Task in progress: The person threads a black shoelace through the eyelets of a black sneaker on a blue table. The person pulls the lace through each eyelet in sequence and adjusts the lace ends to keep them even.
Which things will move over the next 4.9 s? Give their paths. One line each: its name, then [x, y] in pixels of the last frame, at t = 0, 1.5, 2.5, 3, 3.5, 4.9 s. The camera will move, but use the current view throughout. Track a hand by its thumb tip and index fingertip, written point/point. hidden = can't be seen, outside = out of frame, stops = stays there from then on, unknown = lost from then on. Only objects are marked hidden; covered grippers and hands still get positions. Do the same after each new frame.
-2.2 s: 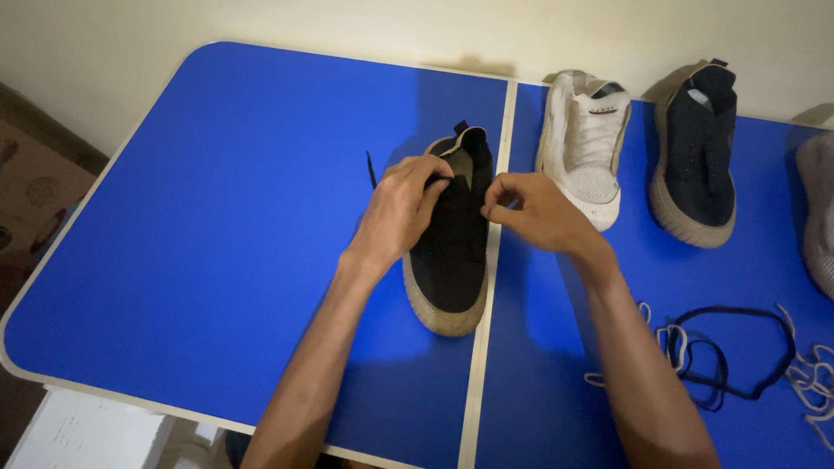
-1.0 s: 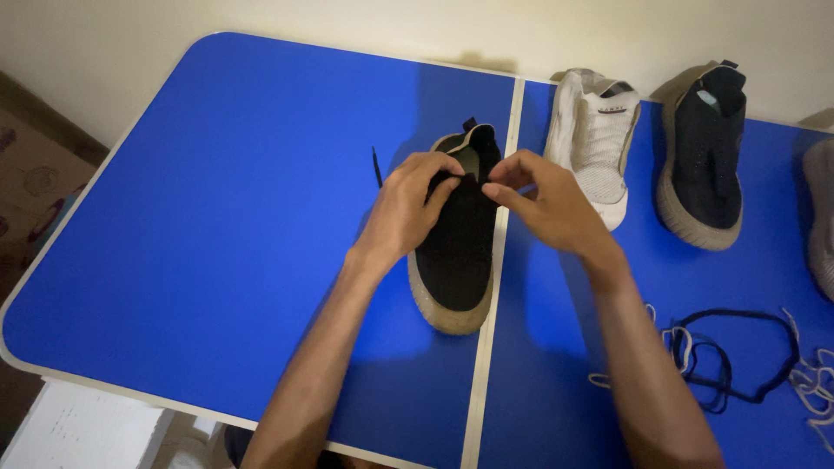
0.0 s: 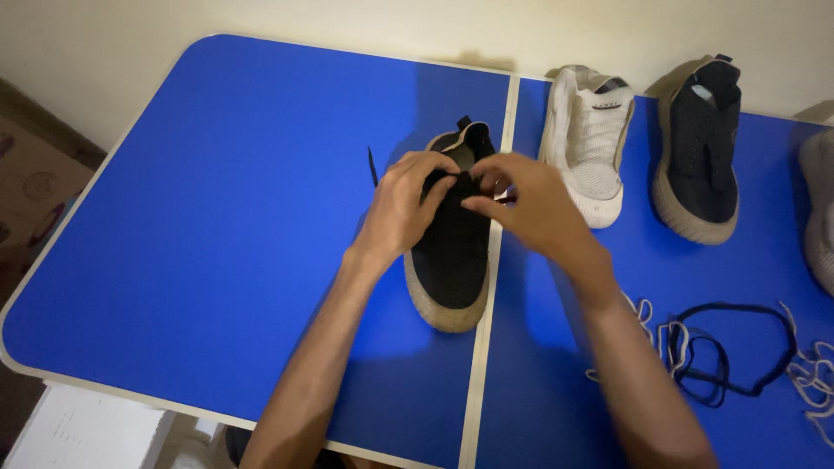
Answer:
black shoelace: [459, 205] [473, 203] [477, 203] stops
left hand: [451, 181]/[452, 166] [474, 207]/[482, 186] [469, 195]/[471, 193] [479, 206]/[475, 198] [473, 189]/[476, 193] [477, 206]/[478, 197]
right hand: [469, 204]/[476, 173] [488, 194]/[493, 180] [492, 196]/[496, 183] [492, 196]/[492, 181] stops

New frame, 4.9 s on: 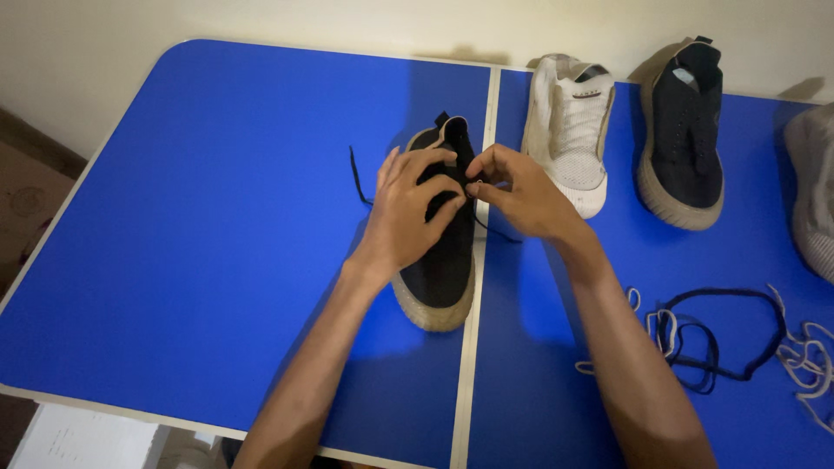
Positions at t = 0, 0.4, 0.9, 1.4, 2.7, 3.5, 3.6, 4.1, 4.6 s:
black shoelace: [464, 202] [451, 202] [461, 202] [443, 198] [450, 196] [425, 207] [426, 207] [434, 208] [437, 212]
left hand: [458, 204]/[458, 195] [442, 184]/[439, 179] [460, 201]/[455, 193] [413, 159]/[415, 156] [413, 182]/[415, 179] [408, 208]/[416, 192] [411, 210]/[417, 190] [425, 226]/[422, 203] [430, 220]/[428, 216]
right hand: [470, 189]/[470, 176] [470, 191]/[471, 177] [471, 189]/[472, 175] [471, 192]/[473, 177] [511, 157]/[500, 149] [429, 196]/[446, 156] [433, 198]/[446, 162] [461, 176]/[462, 174] [463, 174]/[460, 171]

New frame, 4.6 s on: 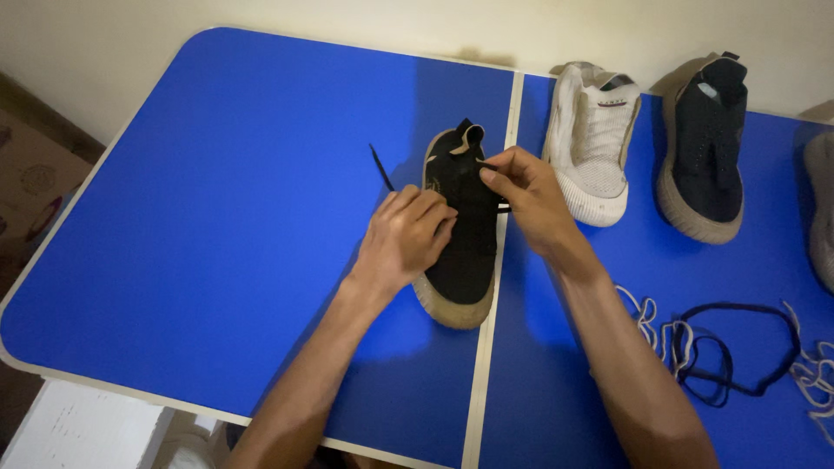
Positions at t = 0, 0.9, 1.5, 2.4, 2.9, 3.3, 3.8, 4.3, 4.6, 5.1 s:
black shoelace: [459, 211] [456, 213] [453, 209] [452, 209] [445, 208] [442, 205] [427, 203] [439, 205] [428, 202] [420, 206]
left hand: [451, 218]/[450, 214] [450, 217]/[443, 206] [445, 217]/[436, 201] [447, 214]/[438, 206] [440, 209]/[431, 199] [436, 203]/[429, 198] [415, 195]/[406, 193] [435, 203]/[428, 202] [421, 198]/[412, 202] [397, 187]/[397, 182]

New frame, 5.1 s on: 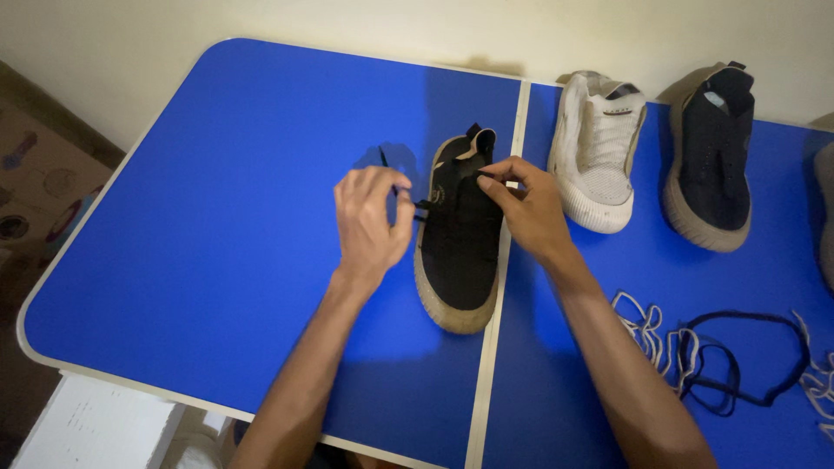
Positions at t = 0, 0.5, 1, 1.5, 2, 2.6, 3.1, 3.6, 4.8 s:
black shoelace: [427, 210] [440, 209] [417, 207] [445, 208] [455, 209] [446, 210] [439, 209] [438, 210] [449, 203]
left hand: [405, 191]/[405, 186] [434, 208]/[427, 208] [391, 189]/[384, 193] [429, 211]/[450, 171] [452, 216]/[454, 189] [444, 204]/[433, 187] [430, 204]/[414, 182] [433, 200]/[424, 188] [432, 202]/[434, 190]
right hand: [482, 181]/[481, 177] [482, 181]/[481, 177] [483, 181]/[482, 177] [478, 181]/[479, 170] [469, 201]/[476, 169] [461, 210]/[465, 168] [463, 209]/[451, 199] [446, 219]/[453, 208] [463, 205]/[463, 202]

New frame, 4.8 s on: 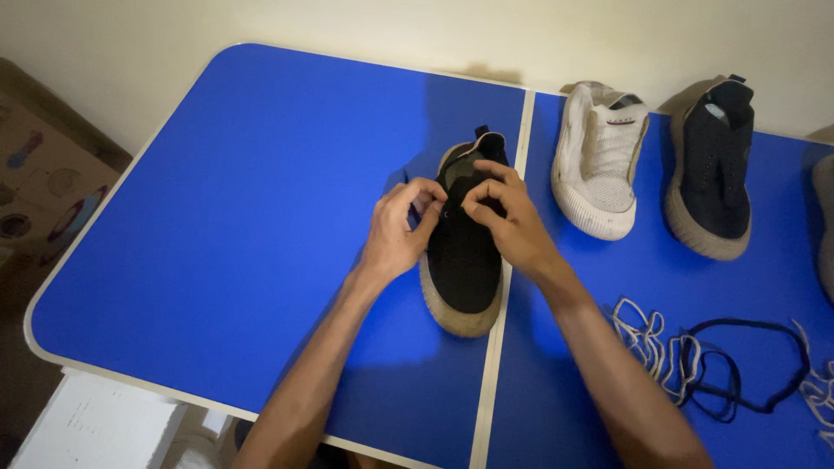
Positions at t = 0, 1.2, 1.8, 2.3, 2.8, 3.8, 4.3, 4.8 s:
black shoelace: [455, 207] [459, 206] [451, 208] [466, 204] [448, 210] [473, 205] [444, 207] [436, 214]
left hand: [437, 206]/[440, 194] [441, 206]/[445, 194] [443, 206]/[445, 192] [441, 206]/[445, 196] [441, 206]/[445, 193] [441, 210]/[449, 197] [468, 228]/[455, 204] [410, 187]/[404, 182]
right hand: [468, 209]/[468, 206] [479, 202]/[476, 208] [455, 218]/[458, 206] [515, 178]/[495, 181] [452, 222]/[455, 205] [505, 171]/[508, 170] [460, 207]/[444, 193] [502, 176]/[492, 170]

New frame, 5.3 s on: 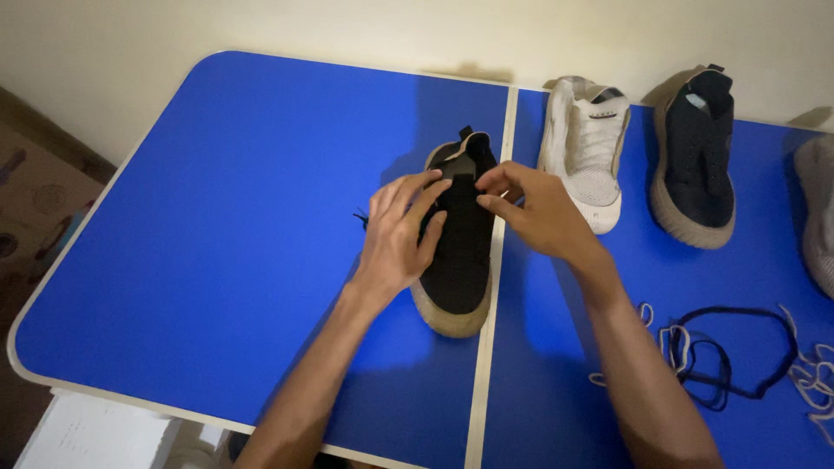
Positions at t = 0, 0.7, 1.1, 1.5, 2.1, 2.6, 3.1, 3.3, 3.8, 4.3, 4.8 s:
black shoelace: [446, 215] [462, 211] [469, 210] [474, 219] [470, 223] [470, 228] [472, 231] [475, 228] [481, 223] [469, 225] [480, 220]
left hand: [441, 217]/[447, 181] [461, 201]/[456, 178] [460, 201]/[457, 170] [467, 211]/[470, 167] [466, 212]/[466, 169] [468, 212]/[466, 171] [467, 212]/[464, 172] [464, 212]/[463, 171] stops
right hand: [482, 200]/[483, 185] [471, 201]/[491, 188] [477, 206]/[500, 191] [492, 206]/[486, 209] [477, 230]/[478, 217] [484, 236]/[480, 229] [482, 234]/[488, 230] [486, 231]/[494, 224] [494, 224]/[503, 213] [466, 225]/[483, 220] [506, 208]/[495, 215]

